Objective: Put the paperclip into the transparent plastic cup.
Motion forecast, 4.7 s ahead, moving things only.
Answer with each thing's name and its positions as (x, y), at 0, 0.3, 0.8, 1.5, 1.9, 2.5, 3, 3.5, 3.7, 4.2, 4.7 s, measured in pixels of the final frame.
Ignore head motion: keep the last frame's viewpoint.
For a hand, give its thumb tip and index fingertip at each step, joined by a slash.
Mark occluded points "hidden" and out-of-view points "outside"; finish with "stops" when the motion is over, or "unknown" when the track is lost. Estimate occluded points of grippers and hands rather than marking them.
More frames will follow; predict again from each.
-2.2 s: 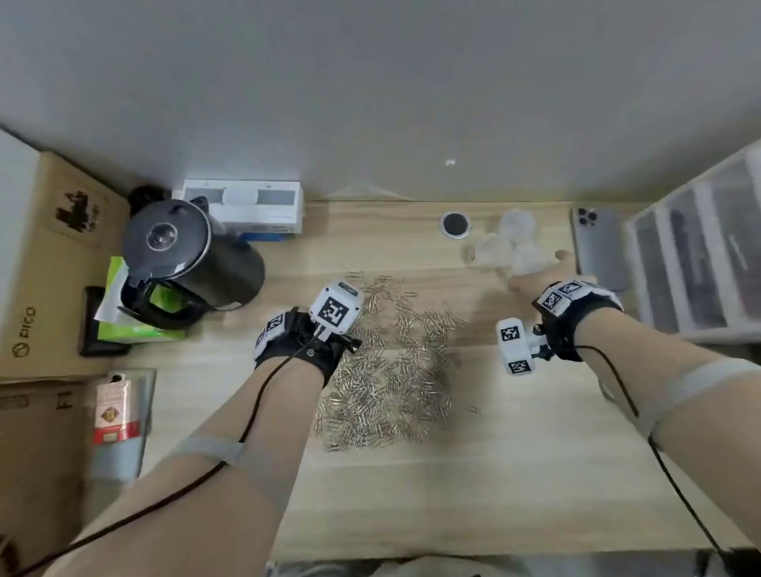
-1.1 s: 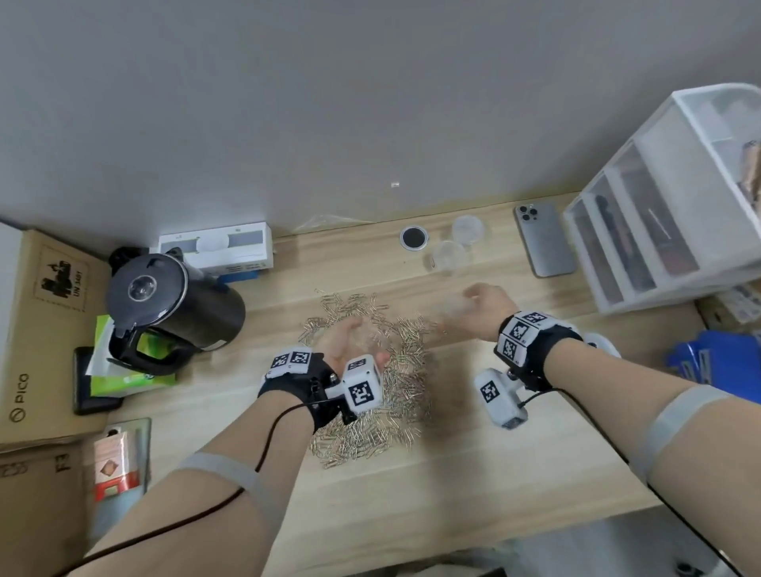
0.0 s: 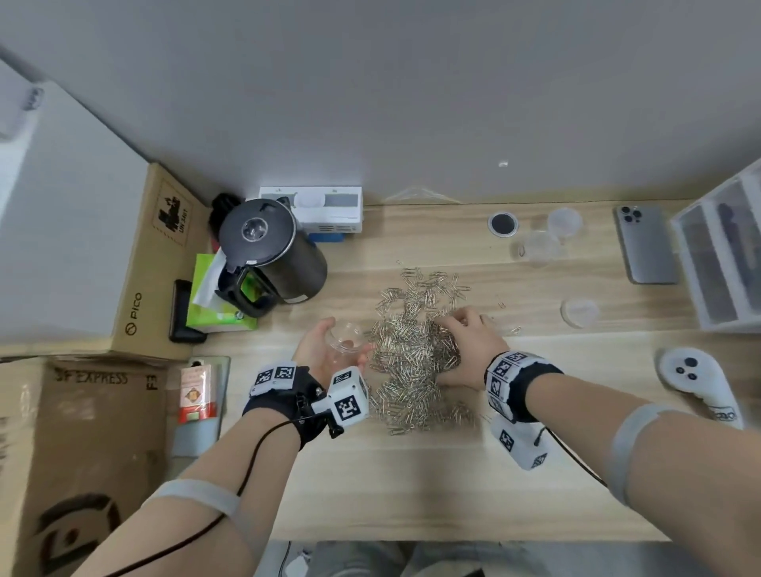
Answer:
small clear plastic cup: (346, 340) (342, 344) (377, 355) (418, 364) (420, 358) (366, 376) (357, 364) (360, 363) (369, 361) (405, 355) (408, 352)
pile of silver paperclips: (416, 353) (410, 355) (423, 351) (431, 319) (431, 319) (416, 360) (405, 371) (405, 375) (413, 373) (443, 377) (443, 377)
left hand: (340, 320)/(362, 348) (335, 322)/(357, 349) (374, 333)/(382, 352) (417, 333)/(424, 349) (413, 336)/(426, 343) (384, 358)/(382, 363) (367, 336)/(372, 354) (351, 329)/(371, 355) (361, 329)/(382, 354) (406, 318)/(415, 331) (404, 315)/(418, 325)
right hand: (436, 379)/(437, 318) (424, 384)/(418, 328) (443, 353)/(434, 350) (430, 351)/(419, 335) (445, 349)/(409, 341) (413, 351)/(421, 281) (408, 360)/(394, 328) (411, 353)/(395, 335) (421, 341)/(403, 325) (409, 352)/(396, 330) (421, 339)/(406, 327)

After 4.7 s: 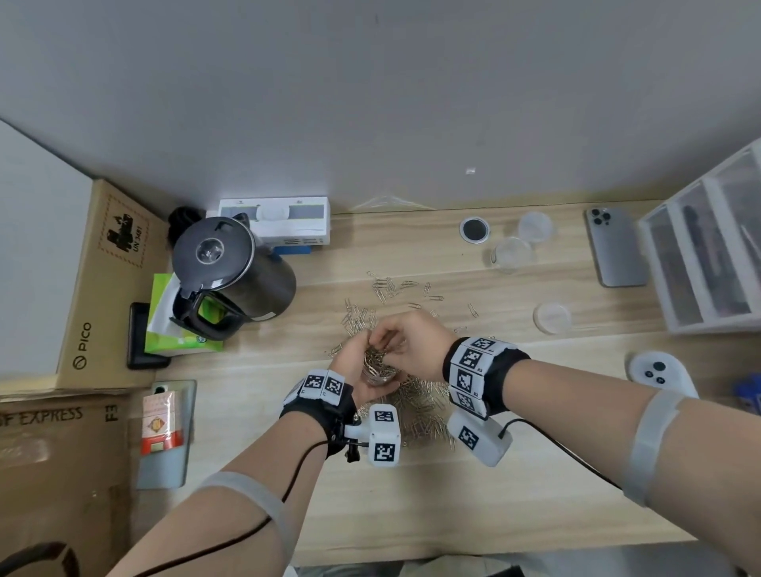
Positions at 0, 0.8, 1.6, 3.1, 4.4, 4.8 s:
small clear plastic cup: (379, 369) (343, 374) (362, 367) (388, 362) (426, 363) (436, 357)
round clear plastic lid: (552, 318) (552, 318) (552, 318) (552, 318) (552, 318) (525, 316)
pile of silver paperclips: (416, 397) (394, 396) (420, 386) stops
left hand: (373, 331)/(389, 339) (365, 344)/(359, 350) (358, 330)/(370, 349) (384, 311)/(404, 330) (428, 326)/(437, 341) (441, 324)/(435, 334)
right hand: (390, 358)/(374, 346) (398, 387)/(379, 349) (372, 349)/(365, 340) (382, 363)/(389, 344) (427, 348)/(416, 342) (533, 329)/(549, 299)

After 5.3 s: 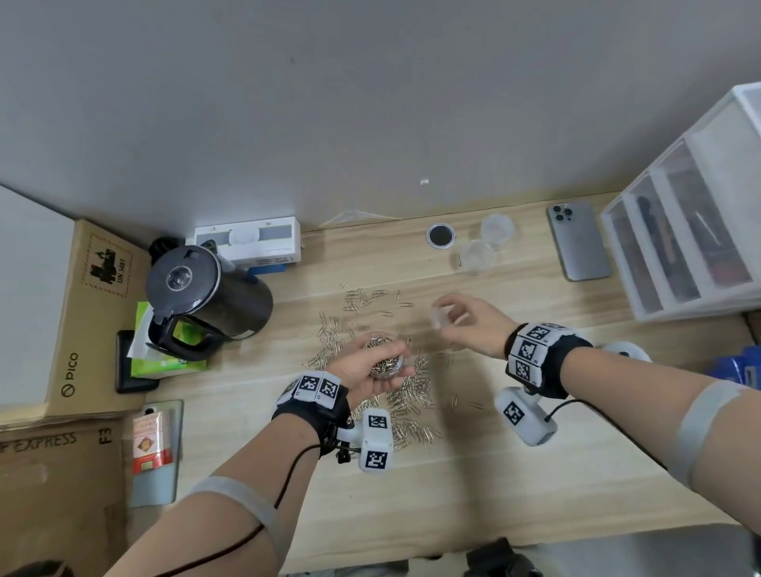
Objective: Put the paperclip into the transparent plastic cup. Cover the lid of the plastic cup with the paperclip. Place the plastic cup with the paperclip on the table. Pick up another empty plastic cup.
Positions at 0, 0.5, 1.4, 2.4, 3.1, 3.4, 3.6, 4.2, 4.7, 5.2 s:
small clear plastic cup: (385, 358) (386, 358) (388, 350) hidden hidden (534, 311) stops
round clear plastic lid: (441, 318) (406, 335) (386, 348) hidden hidden (537, 307) stops
small clear plastic cup: (477, 257) (477, 257) (477, 257) (477, 257) (402, 313) (409, 333) (415, 341) (364, 345) (318, 363) (282, 395)
round clear plastic lid: (478, 255) (478, 255) (478, 255) (478, 255) (405, 306) (412, 329) (429, 335) (506, 325) (561, 318) (561, 318)
pile of silver paperclips: (403, 390) (403, 390) (403, 390) (403, 390) (403, 390) (403, 390) (403, 390) (403, 390) (403, 390) (359, 397)
left hand: (409, 348)/(406, 343) (373, 323)/(402, 341) (374, 343)/(397, 339) (379, 314)/(392, 328) (383, 299)/(411, 326) (393, 314)/(413, 339) (402, 324)/(414, 347) (348, 327)/(364, 347) (297, 350)/(323, 369) (258, 384)/(274, 398)
right hand: (435, 335)/(433, 308) (401, 366)/(377, 324) (371, 371)/(406, 339) (501, 301)/(522, 275) (395, 324)/(411, 305) (405, 353)/(398, 318) (428, 358)/(410, 316) (540, 325)/(531, 292) (440, 395)/(426, 341) (361, 415)/(351, 368)

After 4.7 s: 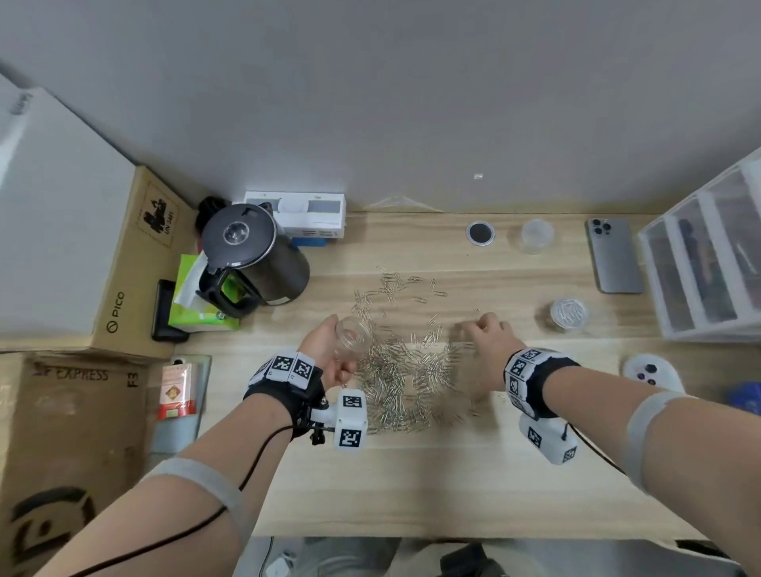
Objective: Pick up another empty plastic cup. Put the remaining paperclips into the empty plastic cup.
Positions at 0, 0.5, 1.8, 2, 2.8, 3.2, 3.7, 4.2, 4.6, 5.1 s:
small clear plastic cup: (353, 335) (312, 362) (315, 379) (316, 379) (350, 374) (370, 364) (360, 366) (320, 381) (320, 380) (289, 401)
pile of silver paperclips: (405, 375) (383, 377) (393, 383) (393, 383) (397, 392) (409, 388) (409, 388) (409, 388) (394, 394) (383, 390)
left hand: (337, 319)/(359, 341) (294, 347)/(309, 363) (299, 359)/(317, 378) (299, 360)/(316, 378) (334, 358)/(347, 374) (360, 349)/(370, 360) (350, 343)/(366, 366) (317, 354)/(328, 374) (315, 352)/(332, 373) (283, 375)/(298, 390)
right hand: (470, 382)/(460, 330) (390, 391)/(383, 346) (405, 437)/(374, 349) (399, 431)/(368, 354) (399, 369)/(388, 365) (375, 364)/(365, 354) (380, 339)/(367, 334) (385, 285)/(387, 262) (372, 341)/(364, 345) (345, 329)/(347, 324)

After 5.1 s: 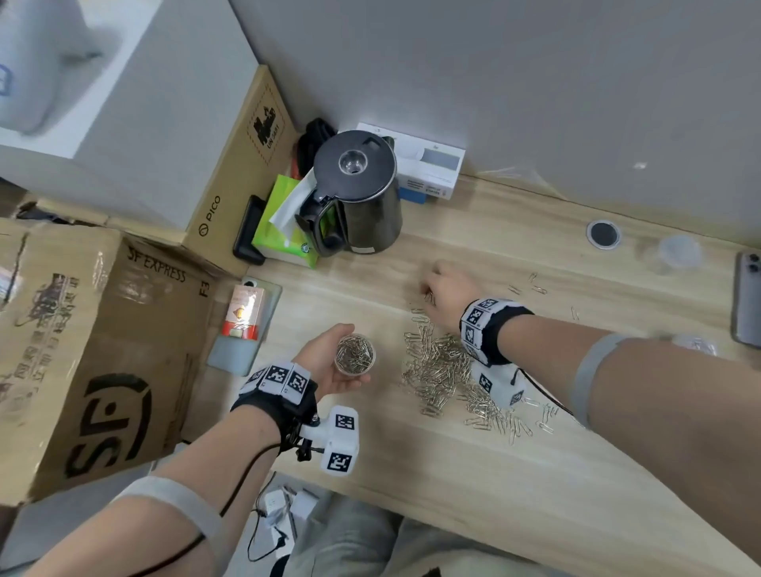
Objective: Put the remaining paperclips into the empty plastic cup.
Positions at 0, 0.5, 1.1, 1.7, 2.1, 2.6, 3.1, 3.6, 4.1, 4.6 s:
small clear plastic cup: (353, 356) (359, 359) (394, 357) (394, 355) (397, 361) (402, 357) (415, 352) (447, 353) (442, 357) (423, 368)
pile of silver paperclips: (444, 372) (433, 376) (462, 377) (456, 375) (455, 382) (454, 383) (469, 383) (504, 390) stops
left hand: (354, 328)/(363, 348) (361, 332)/(369, 353) (399, 330)/(399, 348) (398, 328)/(399, 348) (402, 334)/(404, 355) (405, 331)/(409, 352) (419, 325)/(420, 349) (450, 326)/(454, 339) (462, 327)/(450, 346) (444, 355)/(434, 358)
right hand: (425, 298)/(427, 294) (419, 366)/(410, 337) (461, 377)/(455, 343) (477, 416)/(440, 345) (481, 415)/(432, 360) (464, 396)/(441, 368) (474, 360)/(462, 364) (454, 348)/(444, 339) (495, 330)/(474, 326) (520, 323)/(511, 286)

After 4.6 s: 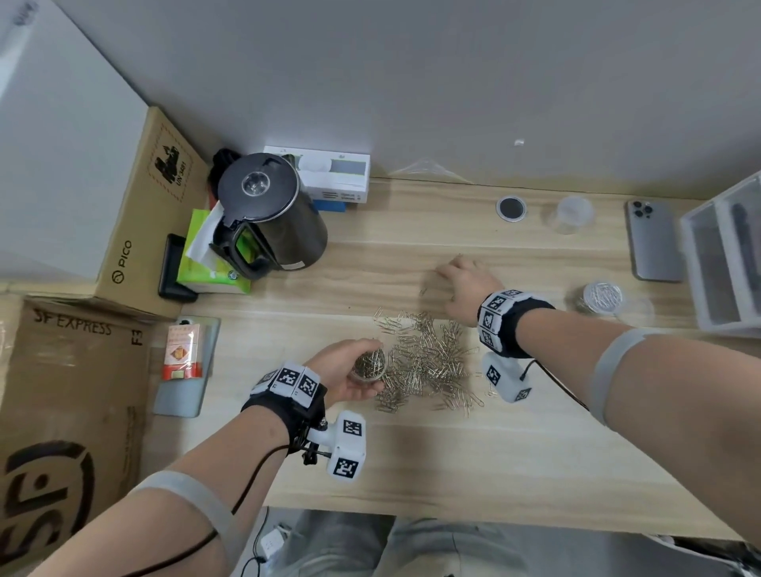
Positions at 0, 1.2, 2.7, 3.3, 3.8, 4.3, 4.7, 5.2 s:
small clear plastic cup: (369, 365) (373, 348) (366, 315) (351, 343) (355, 347) (362, 342) (353, 349) (349, 351)
pile of silver paperclips: (426, 363) (425, 364) (423, 362) (411, 362) (413, 366) (416, 365) (407, 364) (396, 367)
left hand: (384, 349)/(379, 355) (387, 322)/(384, 338) (374, 284)/(372, 307) (361, 312)/(363, 337) (367, 317)/(366, 339) (375, 312)/(371, 331) (364, 320)/(364, 342) (358, 322)/(359, 345)
right hand: (452, 304)/(439, 272) (442, 326)/(431, 318) (468, 307)/(456, 301) (450, 373)/(438, 334) (535, 377)/(538, 360) (456, 387)/(452, 335) (435, 404)/(419, 327) (399, 412)/(397, 342)

